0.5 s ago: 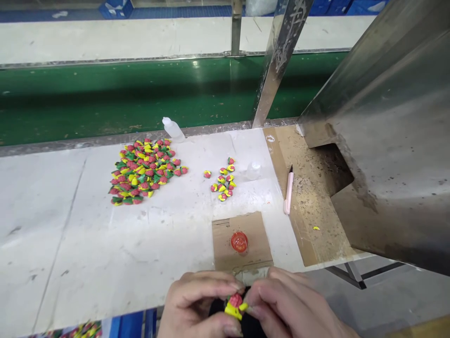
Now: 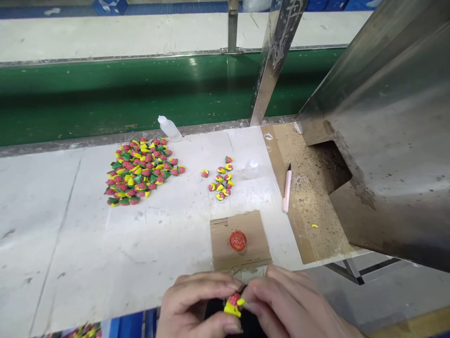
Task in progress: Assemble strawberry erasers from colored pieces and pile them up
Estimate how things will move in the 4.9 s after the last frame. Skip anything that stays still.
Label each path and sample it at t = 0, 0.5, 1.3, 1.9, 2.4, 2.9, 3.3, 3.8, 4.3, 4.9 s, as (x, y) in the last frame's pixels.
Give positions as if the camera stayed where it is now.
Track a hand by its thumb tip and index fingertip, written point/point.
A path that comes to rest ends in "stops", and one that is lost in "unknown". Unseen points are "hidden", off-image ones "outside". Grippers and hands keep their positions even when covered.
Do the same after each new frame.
pink, green and yellow strawberry eraser: (233, 304) (233, 308) (237, 311) (246, 317) (247, 327) (247, 326) (239, 310) (208, 258) (212, 256) (207, 252)
small yellow eraser piece: (241, 301) (243, 302) hidden hidden hidden hidden (262, 308) (263, 240) (262, 240) (243, 239)
left hand: (248, 322)/(243, 288) (240, 330)/(239, 294) (243, 337)/(240, 296) outside/(243, 304) outside/(248, 313) outside/(246, 306) (244, 335)/(234, 293) (212, 259)/(206, 251) (219, 257)/(211, 253) (210, 252)/(204, 246)
right hand: (253, 294)/(250, 305) (251, 297)/(249, 306) (257, 303)/(240, 314) (265, 307)/(252, 322) (265, 321)/(251, 324) (265, 315)/(257, 325) (272, 290)/(266, 297) (271, 240)/(266, 241) (270, 239)/(266, 240) (257, 239)/(250, 241)

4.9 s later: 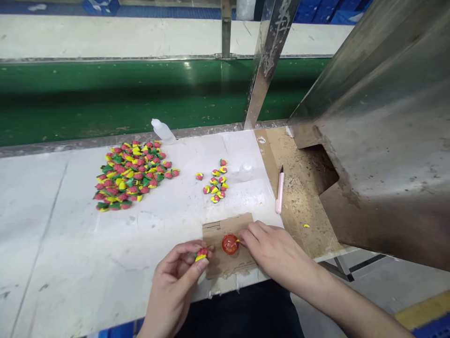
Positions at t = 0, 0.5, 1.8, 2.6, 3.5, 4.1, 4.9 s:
pink, green and yellow strawberry eraser: (202, 255) (202, 256) (209, 288) (211, 291) (223, 305) (237, 314) (248, 329)
small yellow eraser piece: (238, 241) hidden (217, 284) (219, 283) (227, 306) hidden hidden
left hand: (205, 255)/(199, 250) (205, 257)/(200, 249) (224, 303)/(199, 278) (220, 304)/(203, 277) (235, 315)/(221, 300) outside/(246, 321) outside/(235, 306)
right hand: (252, 241)/(245, 242) (255, 243)/(245, 247) (234, 275)/(228, 288) (240, 273)/(231, 288) (234, 293)/(238, 301) (238, 315)/(252, 295) (253, 331)/outside

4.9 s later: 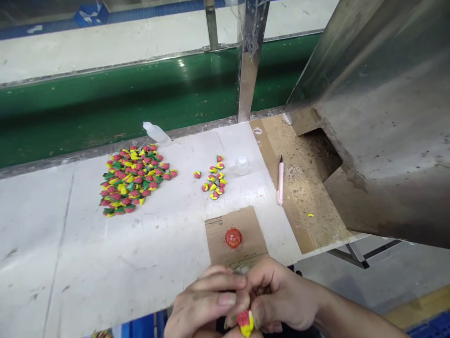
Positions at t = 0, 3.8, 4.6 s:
left hand: outside/(227, 301) (150, 219)/(157, 218) (231, 308)/(244, 293)
right hand: (249, 324)/(235, 334) (260, 291)/(258, 261) (237, 297)/(246, 270)

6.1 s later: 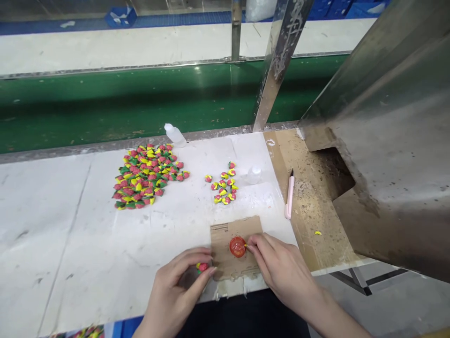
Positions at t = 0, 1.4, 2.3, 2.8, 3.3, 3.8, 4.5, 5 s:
pink, green and yellow strawberry eraser: (202, 267) (212, 275) (232, 298) (233, 304) (236, 305) (240, 316) (246, 328) outside
small yellow eraser piece: (246, 246) (246, 253) (238, 299) (243, 297) (242, 309) hidden hidden hidden
left hand: (211, 266)/(212, 262) (223, 282)/(217, 274) (247, 311)/(234, 287) (247, 325)/(230, 290) (250, 326)/(235, 289) outside/(242, 287) outside/(235, 299) outside/(241, 300)
right hand: (253, 244)/(249, 250) (253, 249)/(249, 257) (247, 288)/(244, 302) (251, 286)/(250, 304) (248, 301)/(245, 310) (256, 315)/(250, 317) outside/(243, 325) outside/(255, 335)

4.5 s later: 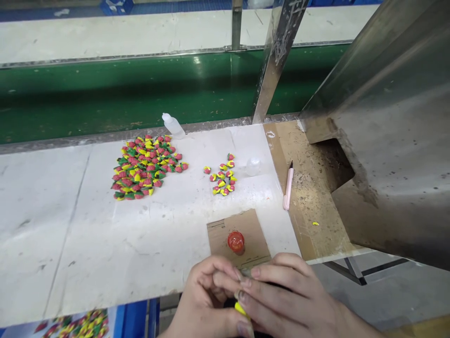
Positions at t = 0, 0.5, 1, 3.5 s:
pink, green and yellow strawberry eraser: (241, 308) (251, 322) (249, 335) (245, 323)
left hand: (250, 336)/(231, 283) outside/(237, 283) outside/(241, 295) outside/(224, 332)
right hand: (258, 320)/(239, 306) (256, 329)/(250, 314) outside/(251, 327) outside/(234, 304)

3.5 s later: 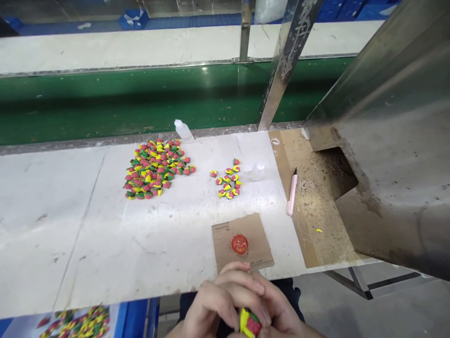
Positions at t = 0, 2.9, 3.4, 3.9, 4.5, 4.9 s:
pink, green and yellow strawberry eraser: hidden (185, 240) (252, 313) (243, 309) (206, 273) (191, 258)
small yellow eraser piece: hidden hidden hidden hidden (242, 314) (248, 240)
left hand: outside/(231, 327) (187, 237)/(182, 234) (249, 328)/(262, 306) (240, 321)/(249, 304) (237, 329)/(249, 305) (195, 256)/(199, 246)

